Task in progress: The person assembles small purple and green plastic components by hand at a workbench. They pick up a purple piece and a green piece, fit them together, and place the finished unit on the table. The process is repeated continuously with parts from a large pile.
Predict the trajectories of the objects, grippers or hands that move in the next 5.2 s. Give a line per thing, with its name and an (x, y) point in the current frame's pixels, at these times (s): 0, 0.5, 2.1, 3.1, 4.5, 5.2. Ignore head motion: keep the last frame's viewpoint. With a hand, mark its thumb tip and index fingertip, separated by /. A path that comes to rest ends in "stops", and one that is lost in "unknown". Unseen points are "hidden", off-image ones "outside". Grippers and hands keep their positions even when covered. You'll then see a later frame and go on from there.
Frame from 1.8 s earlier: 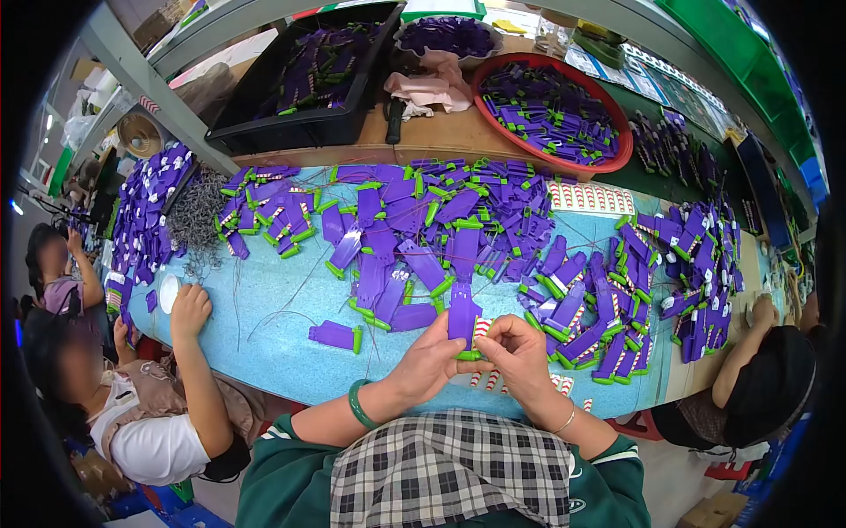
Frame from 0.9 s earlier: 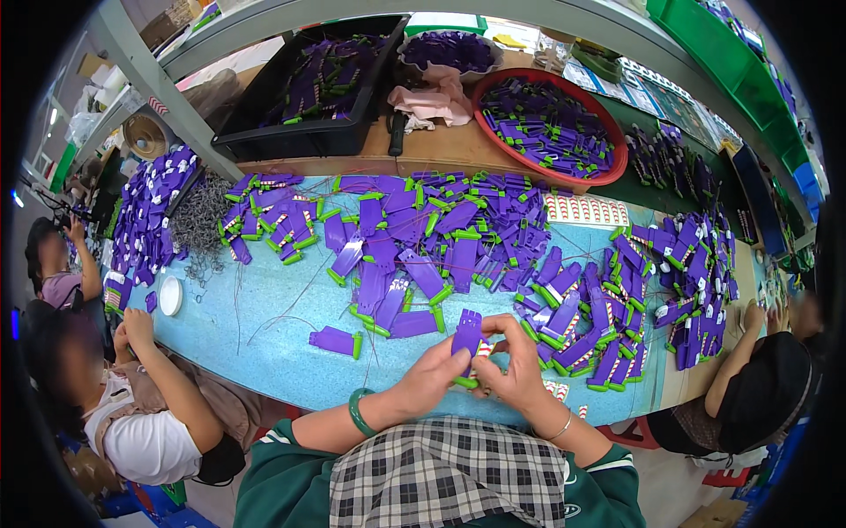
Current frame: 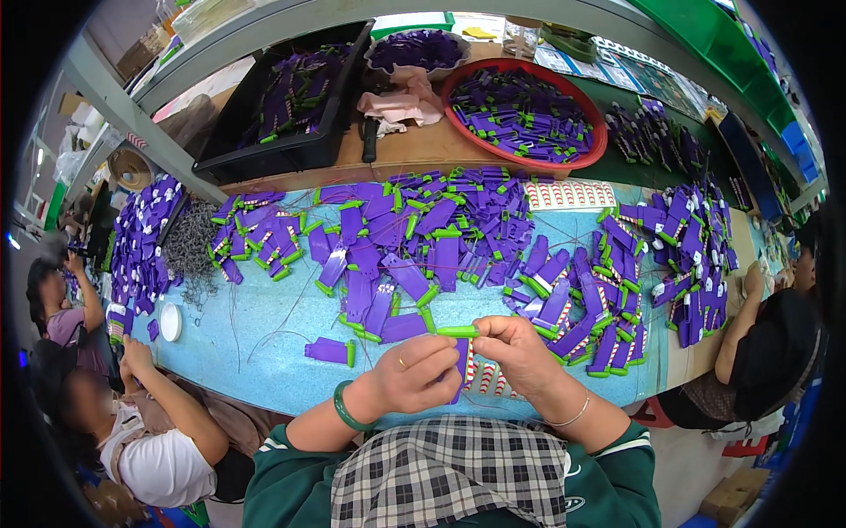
purple wing piece with green end: (457, 362) (467, 384) (519, 326) (461, 357) (466, 353) (604, 281)
red and white chevron sticker: (471, 363) (481, 382) (534, 327) (474, 356) hidden hidden
left hand: (451, 368)/(451, 373) (450, 381)/(456, 384) (469, 318)/(471, 302) (474, 370)/(476, 361) (474, 364)/(471, 353) (410, 339)/(399, 318)
right hand: (472, 343)/(469, 345) (461, 352)/(457, 363) (523, 347)/(530, 314) (483, 385)/(476, 355) (481, 348)/(488, 338) (595, 280)/(600, 267)

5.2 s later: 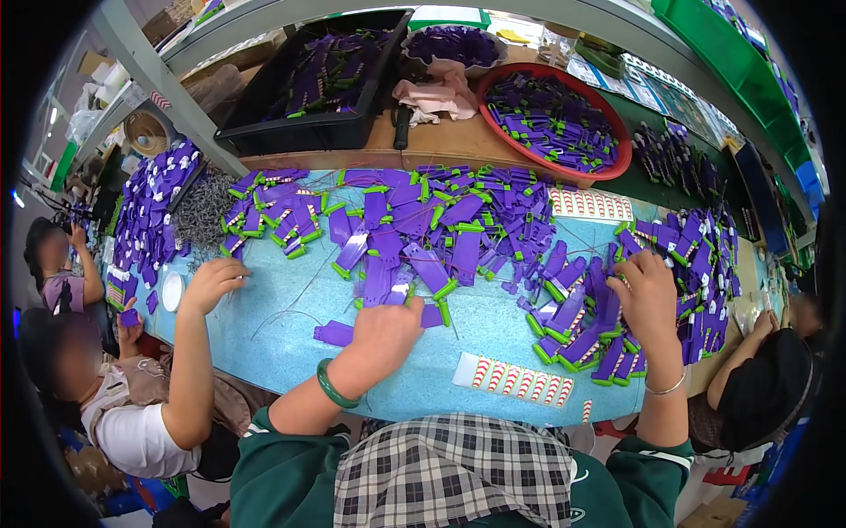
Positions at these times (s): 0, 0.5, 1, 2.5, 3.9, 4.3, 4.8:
purple wing piece with green end: (426, 315) (402, 327) (472, 346) (476, 327) (483, 327) (483, 329) (488, 339)
red and white chevron sticker: (481, 372) (481, 372) (474, 369) (508, 336) (501, 339) (500, 342) (504, 349)
left hand: (422, 330)/(413, 309) (395, 333)/(401, 313) (472, 334)/(479, 323) (472, 314)/(496, 309) (481, 352)/(496, 320) (484, 356)/(496, 323) (497, 360)/(503, 343)
right hand: (609, 289)/(614, 277) (486, 364)/(486, 359) (482, 364)/(482, 357) (503, 345)/(508, 342) (494, 348)/(504, 346) (495, 349)/(502, 348) (504, 347)/(516, 353)

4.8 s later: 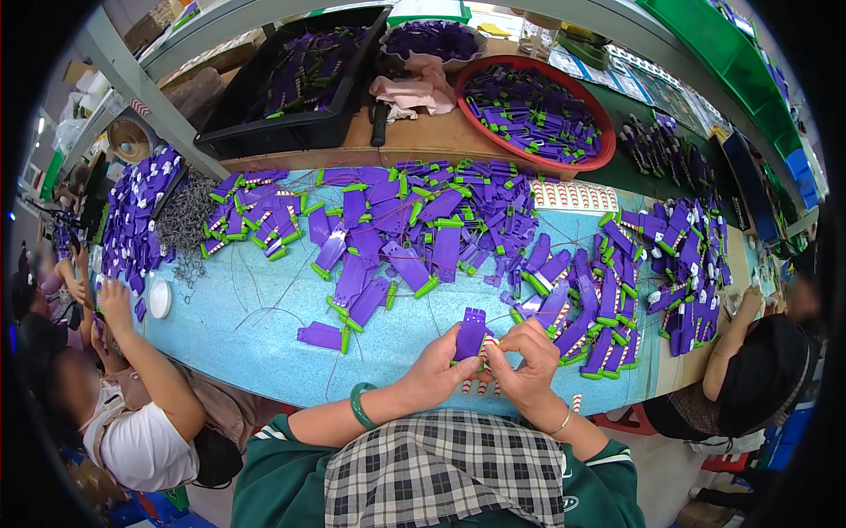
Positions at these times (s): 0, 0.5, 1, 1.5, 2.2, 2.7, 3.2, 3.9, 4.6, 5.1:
purple wing piece with green end: (471, 337) (480, 356) (466, 353) (484, 376) (561, 316) (514, 334) (497, 375) (459, 352) (434, 341) (405, 316)
small purple insert with green tip: hidden hidden hidden hidden hidden (487, 318) (481, 365) hidden hidden hidden
red and white chevron sticker: (488, 346) (469, 360) (481, 347) (501, 375) (575, 320) (528, 338) (504, 371) (470, 348) hidden hidden
left hand: (482, 357)/(488, 340) (482, 344)/(484, 378) (457, 353)/(461, 354) (464, 378)/(467, 384) (512, 302)/(518, 293) (485, 333)/(487, 316) (467, 372)/(475, 361) (471, 365)/(473, 355) (443, 358)/(439, 348) (410, 329)/(402, 329)
right hand: (488, 344)/(501, 350) (461, 368)/(457, 343) (495, 335)/(482, 324) (474, 348)/(485, 368) (553, 332)/(555, 316) (516, 349)/(524, 324) (506, 384)/(490, 360) (485, 367)/(483, 348) (484, 338)/(493, 331) (528, 292)/(529, 288)

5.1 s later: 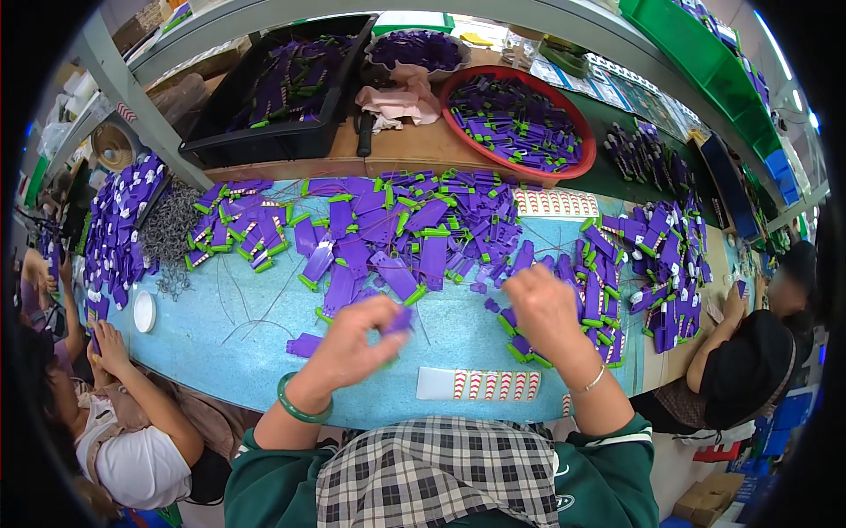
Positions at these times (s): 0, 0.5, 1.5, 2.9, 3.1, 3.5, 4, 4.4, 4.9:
purple wing piece with green end: (397, 325) (384, 306) (472, 351) hidden hidden hidden hidden hidden hidden
purple wing piece with green end: (358, 311) (358, 311) (358, 311) (436, 355) (429, 336) (441, 330) (445, 330) (451, 339) (466, 360)
red and white chevron sticker: hidden hidden hidden (459, 364) (458, 337) (463, 337) (465, 337) (470, 346) (455, 365)
left hand: (402, 338)/(393, 338) (382, 295)/(391, 286) (486, 359)/(483, 361) (455, 369)/(452, 366) (454, 352)/(454, 350) (446, 343)/(453, 315) (452, 352)/(461, 321) (463, 359)/(469, 340) (470, 351)/(471, 380)
right hand: (515, 298)/(515, 294) (499, 301)/(499, 295) (483, 342)/(490, 340) (470, 361)/(473, 346) (474, 345)/(480, 325) (459, 348)/(465, 345) (459, 347)/(469, 345) (468, 349)/(481, 345) (452, 364)/(447, 351)

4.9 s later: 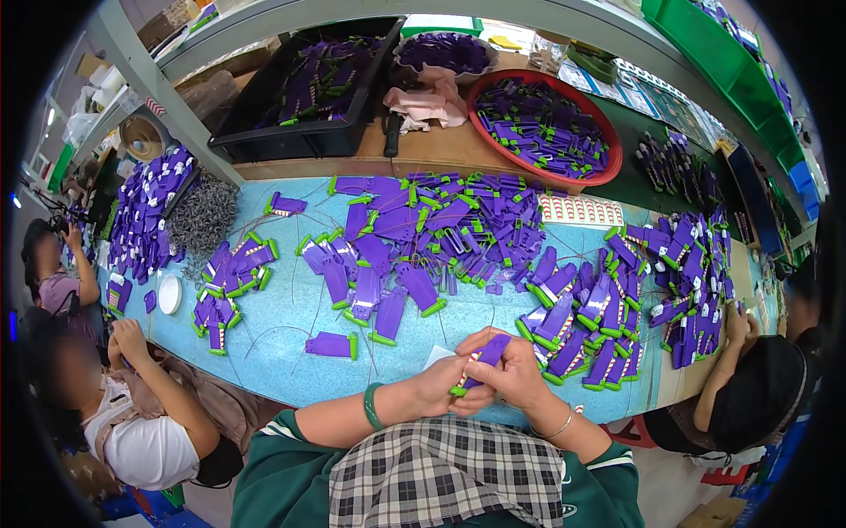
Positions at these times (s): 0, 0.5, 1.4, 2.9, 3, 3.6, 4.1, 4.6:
purple wing piece with green end: (481, 363) (468, 364) (483, 367) (500, 322) (489, 328) (494, 350) (458, 349) (372, 297)
small purple insert with green tip: hidden hidden hidden (483, 331) (473, 332) (463, 341) hidden hidden
red and white chevron sticker: (469, 367) (482, 361) (497, 362) (514, 319) (502, 325) (503, 346) (474, 351) (386, 301)
left hand: (485, 354)/(484, 383) (462, 363)/(465, 362) (465, 365)/(474, 361) (479, 339)/(481, 328) (475, 340)/(478, 323) (460, 346)/(465, 331) (475, 362)/(473, 351) (382, 284)/(385, 279)
right hand: (466, 365)/(463, 353) (488, 341)/(479, 333) (506, 369)/(506, 362) (497, 346)/(496, 327) (494, 347)/(492, 330) (508, 366)/(499, 343) (489, 365)/(488, 343) (506, 293)/(504, 289)

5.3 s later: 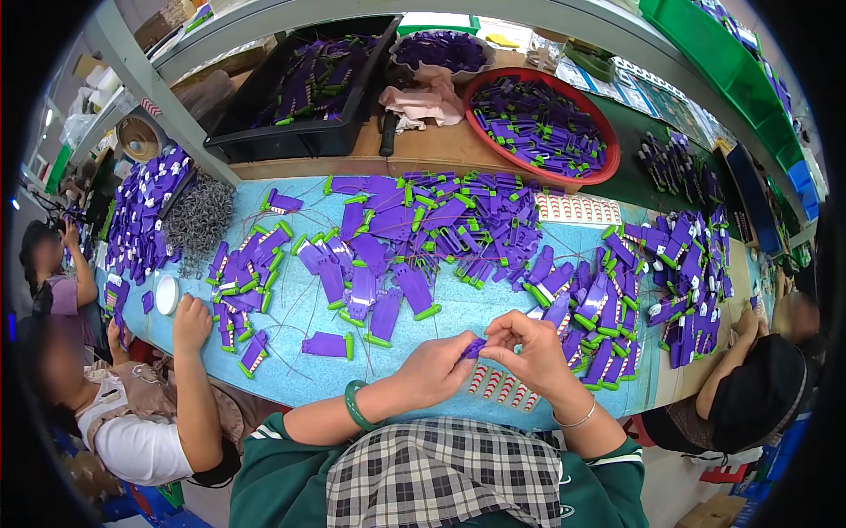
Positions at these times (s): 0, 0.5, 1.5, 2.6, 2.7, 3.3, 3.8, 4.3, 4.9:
purple wing piece with green end: (416, 292) (416, 292) (467, 349) (456, 326) (458, 327) (460, 330) (465, 340) (475, 373) (472, 370)
red and white chevron sticker: hidden hidden hidden (478, 336) (479, 334) (481, 336) (484, 348) (466, 374) hidden
left hand: (473, 361)/(469, 354) (481, 367)/(483, 365) (443, 357)/(462, 343) (458, 339)/(468, 314) (462, 341)/(471, 318) (469, 354)/(477, 324) (475, 357)/(483, 343) (484, 362)/(483, 392) (459, 372)/(462, 378)
right hand: (482, 351)/(489, 334) (477, 355)/(487, 351) (479, 371)/(477, 365) (474, 348)/(481, 344) (473, 345)/(481, 344) (473, 347)/(483, 344) (479, 353)/(493, 338) (480, 355)/(466, 350) (480, 341)/(477, 348)

